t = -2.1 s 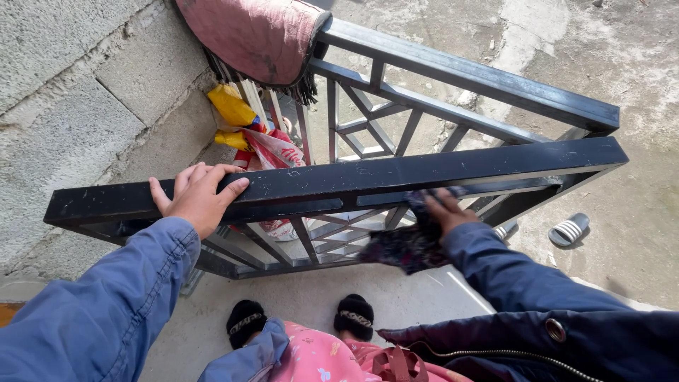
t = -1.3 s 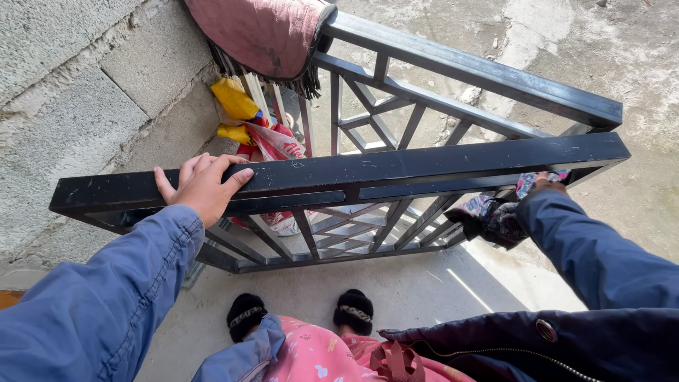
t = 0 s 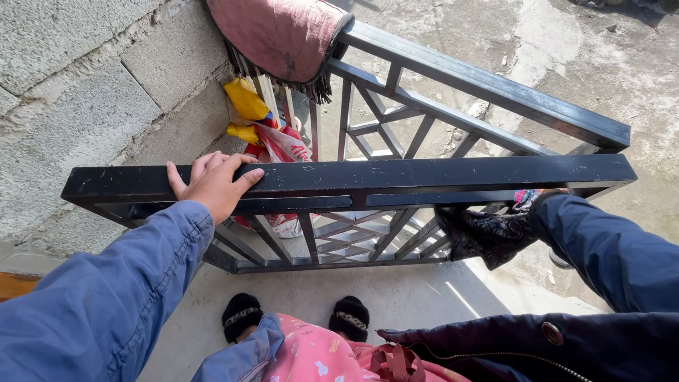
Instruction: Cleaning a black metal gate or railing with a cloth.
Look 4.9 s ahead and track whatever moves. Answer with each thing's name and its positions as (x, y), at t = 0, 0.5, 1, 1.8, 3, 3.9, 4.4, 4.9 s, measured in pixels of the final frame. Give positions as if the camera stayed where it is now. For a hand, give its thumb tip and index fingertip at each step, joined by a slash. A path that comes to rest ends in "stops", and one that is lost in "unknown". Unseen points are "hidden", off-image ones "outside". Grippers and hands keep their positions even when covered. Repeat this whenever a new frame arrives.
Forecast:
dark patterned cloth: (488, 230) (391, 247) (399, 240) (297, 222) (346, 227) (332, 232) (358, 232) (324, 234)
left hand: (260, 174)/(252, 165) (262, 177)/(253, 170) (293, 241)/(291, 226) (178, 205)/(181, 167) (168, 236)/(171, 173) (144, 230)/(172, 171) (153, 237)/(172, 173) (143, 241)/(168, 173)
right hand: (444, 217)/(433, 185) (403, 227)/(399, 194) (398, 229)/(391, 222) (290, 225)/(309, 204) (342, 244)/(358, 207) (333, 261)/(331, 208) (364, 247)/(367, 207) (318, 246)/(333, 213)

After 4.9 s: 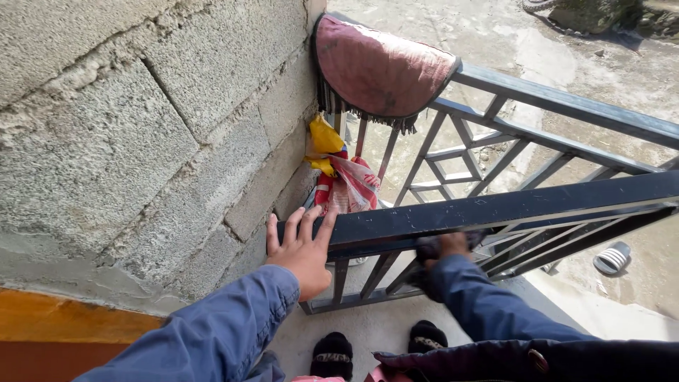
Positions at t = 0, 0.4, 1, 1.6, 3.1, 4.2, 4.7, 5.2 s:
dark patterned cloth: (433, 255) (340, 258) (451, 260) (357, 272) (415, 253) (313, 211) (332, 217) (543, 186)
left hand: (318, 274)/(331, 206) (337, 271)/(337, 206) (313, 267)/(332, 205) (320, 269)/(335, 205) (318, 266)/(333, 204) (267, 316)/(256, 307) unknown
right hand: (429, 266)/(437, 233) (318, 282)/(318, 256) (452, 278)/(455, 230) (382, 316)/(353, 247) (415, 269)/(420, 223) (320, 223)/(325, 182) (345, 245)/(336, 208) (548, 194)/(563, 169)

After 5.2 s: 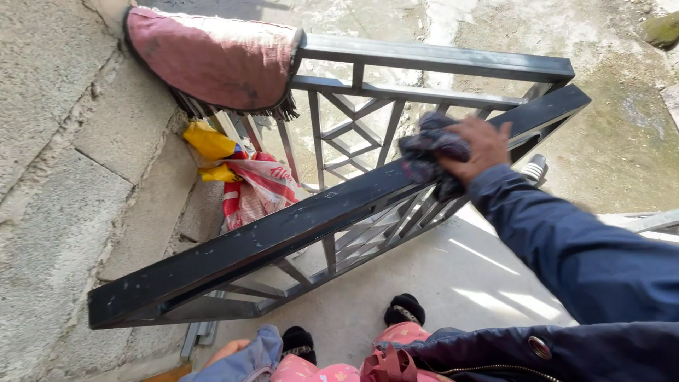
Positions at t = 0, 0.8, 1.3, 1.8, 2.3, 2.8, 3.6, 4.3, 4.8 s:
dark patterned cloth: (433, 152) (359, 174) (127, 269) (479, 148) outside outside outside outside outside
left hand: (246, 364)/(230, 349) (177, 307)/(174, 273) (205, 292)/(200, 289) (191, 317)/(198, 294) (471, 212)/(475, 204) outside outside outside/(658, 143) (613, 118)/(612, 146)
right hand: (437, 159)/(448, 131) (369, 180)/(363, 150) (166, 282)/(118, 263) (492, 163)/(488, 133) outside outside outside outside outside

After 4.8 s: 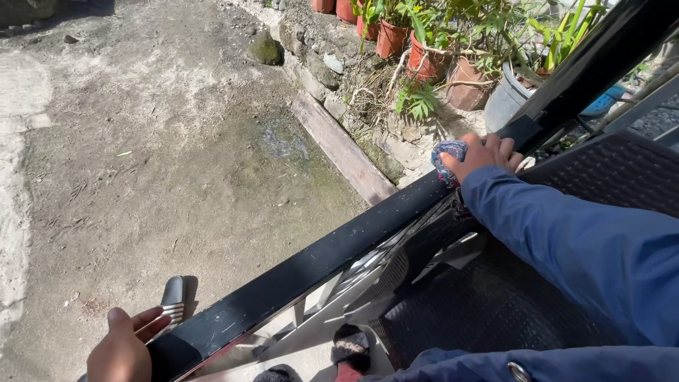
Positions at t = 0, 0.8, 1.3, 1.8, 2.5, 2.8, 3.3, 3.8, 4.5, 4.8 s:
dark patterned cloth: (451, 162) (202, 312) (442, 177) (494, 137) (199, 322) (188, 349) (442, 175) (456, 140) (213, 326) (377, 235)
left hand: (118, 307)/(168, 311) (130, 307)/(192, 289) unknown
right hand: (445, 156)/(466, 139) (208, 345)/(190, 308) (444, 194)/(445, 166) (489, 147)/(509, 125) (208, 364)/(177, 330) outside (452, 197)/(453, 166) (447, 148)/(462, 124) (245, 356)/(212, 328) (405, 264)/(395, 236)

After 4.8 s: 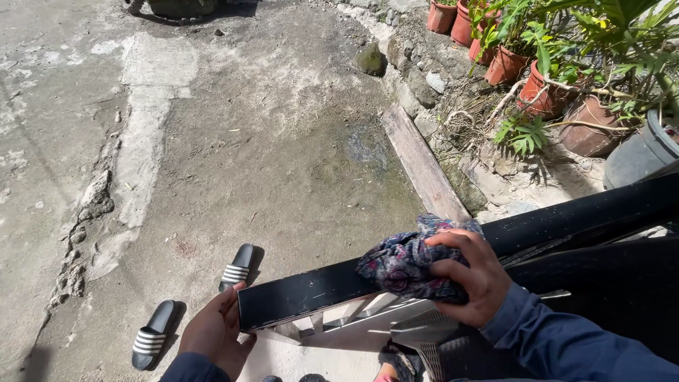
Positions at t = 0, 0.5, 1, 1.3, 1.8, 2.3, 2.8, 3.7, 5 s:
dark patterned cloth: (416, 262) (468, 235) (252, 287) (382, 257) (463, 247) (271, 293) (430, 252) (260, 287) hidden
left hand: (227, 291)/(244, 283) (240, 280)/(257, 275) (233, 316)/(247, 315) (213, 291)/(230, 282) (233, 287)/(256, 278) (212, 308)/(257, 300) (197, 313)/(235, 315) (202, 303)/(258, 301) (137, 299)/(181, 301)
right hand: (435, 300)/(434, 269) (471, 262)/(478, 233) (271, 311)/(262, 278) (408, 286)/(395, 247) (479, 281)/(447, 239) (286, 324)/(260, 286) (460, 280)/(439, 242) (270, 328)/(249, 286) unknown

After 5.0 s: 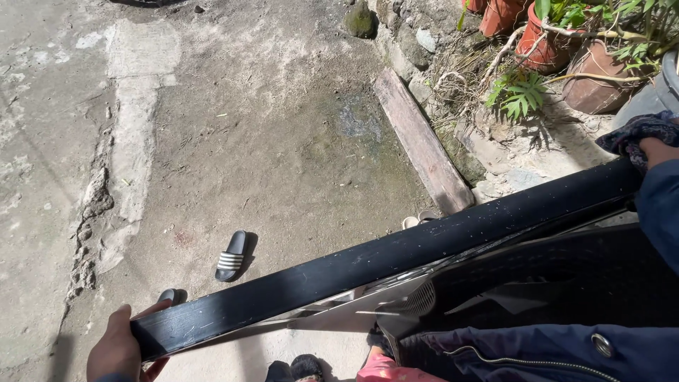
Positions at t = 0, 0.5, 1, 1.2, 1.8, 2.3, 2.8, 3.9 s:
dark patterned cloth: hidden (370, 225) (378, 217) (500, 185) (515, 174) (238, 261) (226, 285) (352, 249)
left hand: (117, 309)/(165, 306) (156, 274)/(195, 277) (148, 274)/(189, 273) (140, 276)/(178, 275) (159, 270)/(194, 272) (171, 265)/(220, 259) (122, 303)/(188, 291) (163, 283)/(189, 278)

